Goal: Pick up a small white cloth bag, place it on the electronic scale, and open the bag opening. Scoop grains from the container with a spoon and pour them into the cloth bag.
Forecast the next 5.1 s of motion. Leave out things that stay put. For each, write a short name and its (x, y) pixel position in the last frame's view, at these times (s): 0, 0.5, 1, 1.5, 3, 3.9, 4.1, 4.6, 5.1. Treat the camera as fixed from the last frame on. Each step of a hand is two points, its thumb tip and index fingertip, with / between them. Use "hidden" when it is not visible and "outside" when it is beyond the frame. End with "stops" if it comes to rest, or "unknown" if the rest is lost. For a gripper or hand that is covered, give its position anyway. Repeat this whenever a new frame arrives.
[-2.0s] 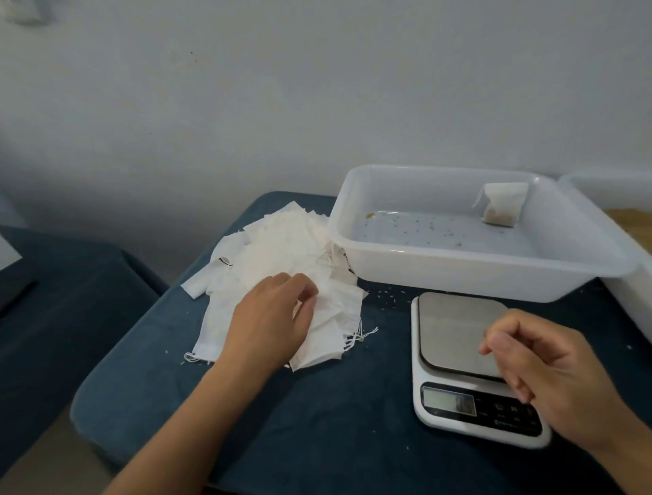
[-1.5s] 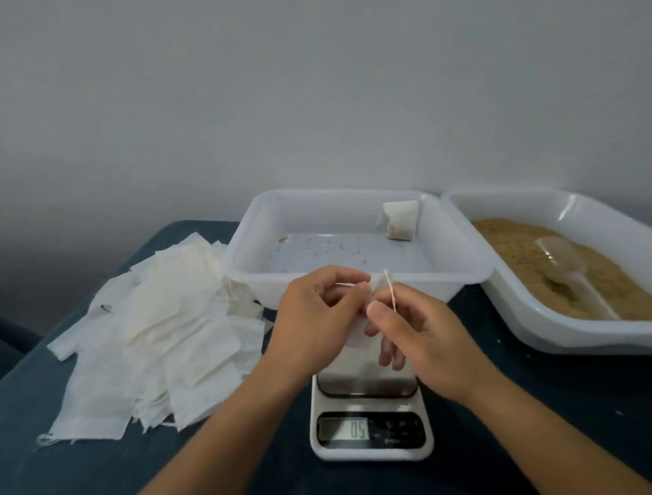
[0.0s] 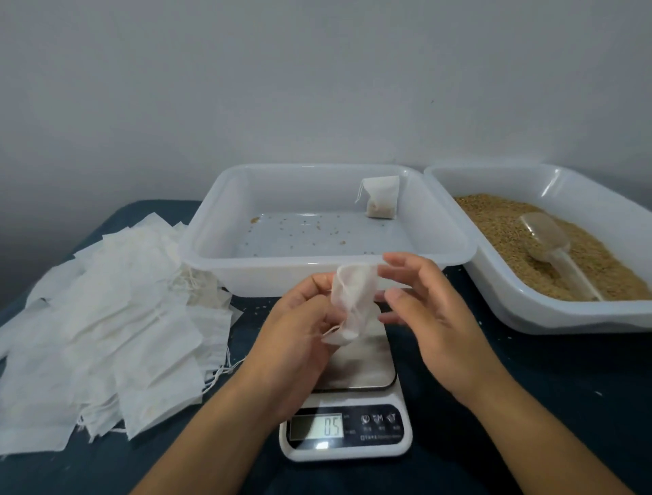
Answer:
small white drawstring cloth bag: (351, 303) (373, 312) (351, 305) (362, 315) (449, 294) (439, 286) (431, 278) (438, 288) (441, 294)
clear plastic scoop: (555, 250) (555, 250) (555, 250) (555, 250) (553, 245) (564, 239) (572, 219) (568, 259) (564, 271)
left hand: (341, 320)/(352, 294) (371, 299)/(384, 293) (374, 295)/(364, 302) (389, 313)/(381, 307) (481, 311)/(467, 298) (474, 301)/(456, 288) (466, 293)/(450, 281) (470, 309)/(454, 297) (466, 313)/(454, 292)
right hand: (387, 291)/(380, 262) (394, 292)/(389, 283) (377, 301)/(375, 273) (387, 315)/(391, 316) (559, 267)/(575, 269) (593, 238)/(600, 251) (601, 225)/(602, 237) (636, 263)/(603, 260) outside/(601, 249)

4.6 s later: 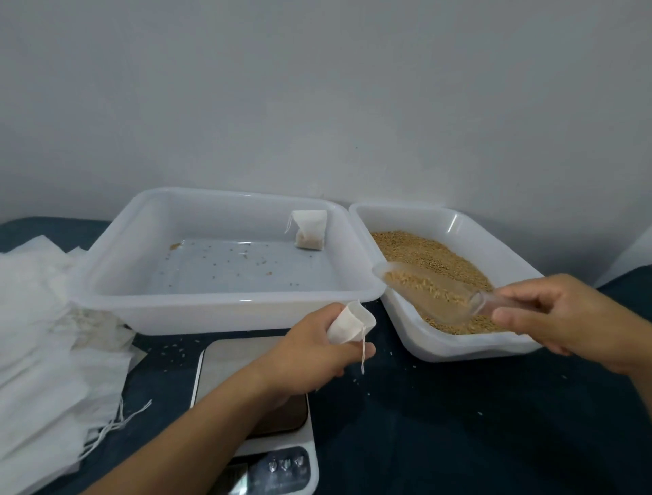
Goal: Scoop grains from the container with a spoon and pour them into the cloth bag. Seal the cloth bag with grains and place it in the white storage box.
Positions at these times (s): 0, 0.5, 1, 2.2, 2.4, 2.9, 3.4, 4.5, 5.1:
small white drawstring cloth bag: (348, 326) (352, 331) (354, 333) (352, 332) (352, 332) (354, 330) (342, 326) (426, 269) (427, 272)
clear plastic scoop: (453, 299) (446, 313) (447, 309) (453, 309) (456, 311) (471, 301) (452, 284) (513, 288) (513, 288)
left hand: (374, 347)/(363, 334) (372, 349)/(364, 329) (373, 351)/(366, 331) (371, 348)/(363, 334) (372, 348)/(366, 334) (379, 346)/(368, 331) (376, 327)/(383, 313) (424, 278)/(415, 280) (420, 275)/(419, 274)
right hand: (491, 310)/(473, 304) (497, 313)/(468, 298) (490, 310)/(462, 292) (481, 321)/(468, 307) (483, 322)/(472, 311) (517, 310)/(498, 301) (458, 284)/(483, 307) (427, 243)/(422, 254) (431, 244)/(419, 254)

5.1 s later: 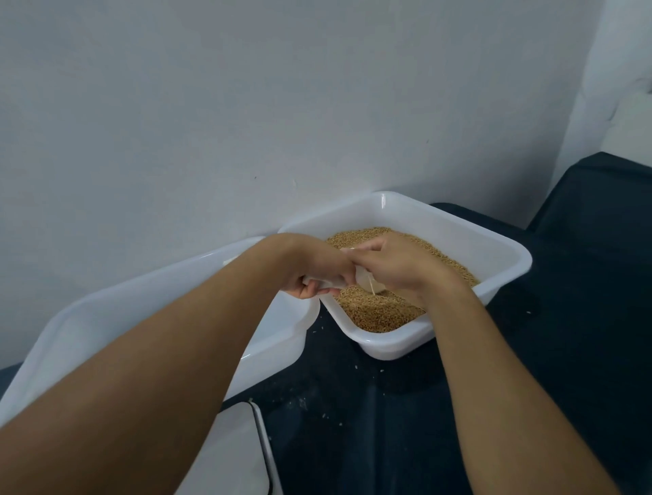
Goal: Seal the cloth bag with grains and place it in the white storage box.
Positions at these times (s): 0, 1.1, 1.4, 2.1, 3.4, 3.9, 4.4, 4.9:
small white drawstring cloth bag: (350, 277) (343, 283) (339, 271) (318, 277) (325, 263) (329, 262) (306, 255) (271, 288)
left hand: (347, 280)/(347, 280) (348, 289)/(341, 287) (348, 278)/(333, 280) (305, 260)/(321, 261) (315, 249)/(314, 249) (317, 263)/(318, 255) (325, 270)/(309, 246) (260, 297)/(265, 301)
right hand: (338, 250)/(333, 263) (330, 251)/(338, 276) (333, 243)/(341, 264) (315, 247)/(312, 242) (333, 249)/(350, 281) (344, 242)/(357, 274) (310, 231)/(307, 231) (266, 255)/(252, 236)

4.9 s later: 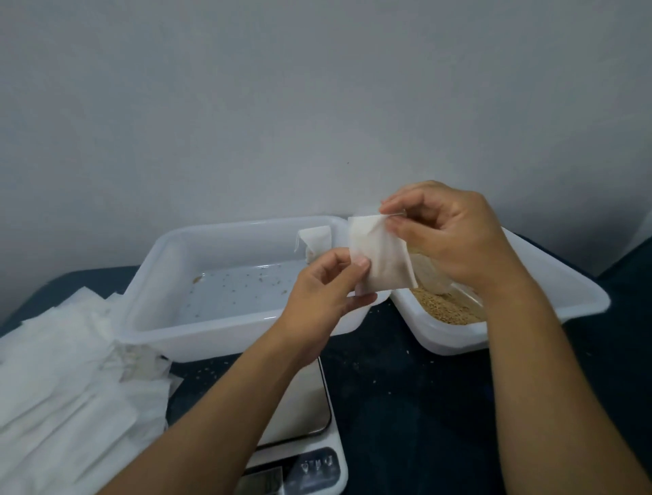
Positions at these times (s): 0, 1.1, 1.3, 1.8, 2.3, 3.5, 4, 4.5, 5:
small white drawstring cloth bag: (381, 253) (407, 240) (410, 240) (413, 245) (413, 246) (334, 274) (301, 308) (288, 327) (337, 272)
left hand: (365, 259)/(371, 263) (404, 244)/(414, 251) (406, 243)/(415, 250) (406, 246)/(412, 253) (405, 253)/(412, 256) (320, 257)/(336, 264) (283, 296)/(291, 299) (281, 343)/(282, 322) (314, 276)/(324, 277)
right hand: (386, 224)/(383, 205) (442, 210)/(424, 239) (442, 218)/(430, 240) (446, 222)/(429, 238) (442, 221)/(430, 244) (343, 249)/(342, 253) (304, 289)/(302, 292) (292, 314)/(295, 314) (374, 241)/(357, 254)

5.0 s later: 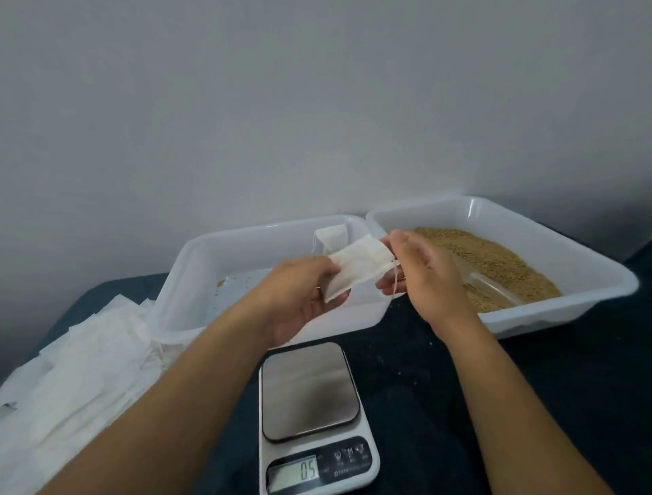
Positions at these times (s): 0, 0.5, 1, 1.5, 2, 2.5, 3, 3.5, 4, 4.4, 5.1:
small white drawstring cloth bag: (359, 265) (432, 246) (432, 247) (367, 274) (302, 327) (313, 370) (318, 366) (318, 366) (311, 372) (301, 248) (334, 253)
left hand: (337, 271)/(346, 271) (413, 245)/(414, 246) (419, 249)/(420, 249) (364, 280)/(363, 258) (291, 327)/(293, 318) (282, 365)/(282, 351) (251, 356)/(257, 351) (255, 363)/(263, 358) (254, 357)/(260, 351) (255, 357)/(257, 353) (257, 358)/(256, 359)
right hand: (394, 233)/(377, 248) (466, 222)/(435, 249) (452, 232)/(439, 242) (380, 245)/(358, 244) (307, 317)/(300, 286) (313, 355)/(305, 326) (350, 333)/(347, 341) (343, 332)/(342, 341) (310, 354)/(319, 358) (310, 224)/(314, 232) (343, 241)/(337, 232)

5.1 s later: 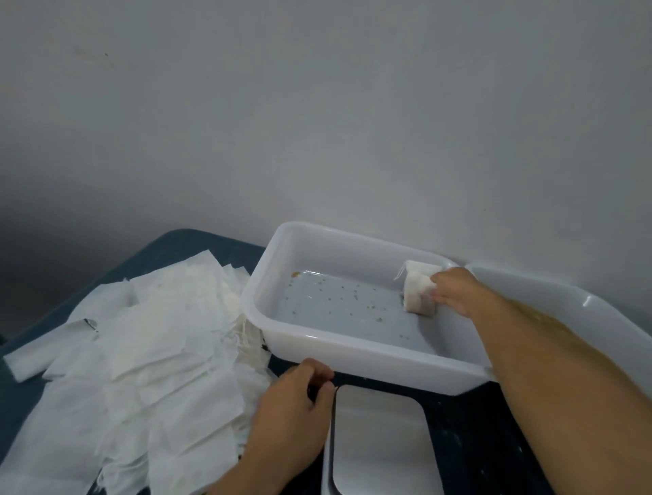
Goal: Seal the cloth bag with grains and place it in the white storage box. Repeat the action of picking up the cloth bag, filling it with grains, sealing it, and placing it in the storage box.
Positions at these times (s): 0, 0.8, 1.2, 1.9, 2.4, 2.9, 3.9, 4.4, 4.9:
small white drawstring cloth bag: hidden (166, 331) hidden hidden (382, 376) (385, 374) (395, 418) (440, 445) (482, 451)

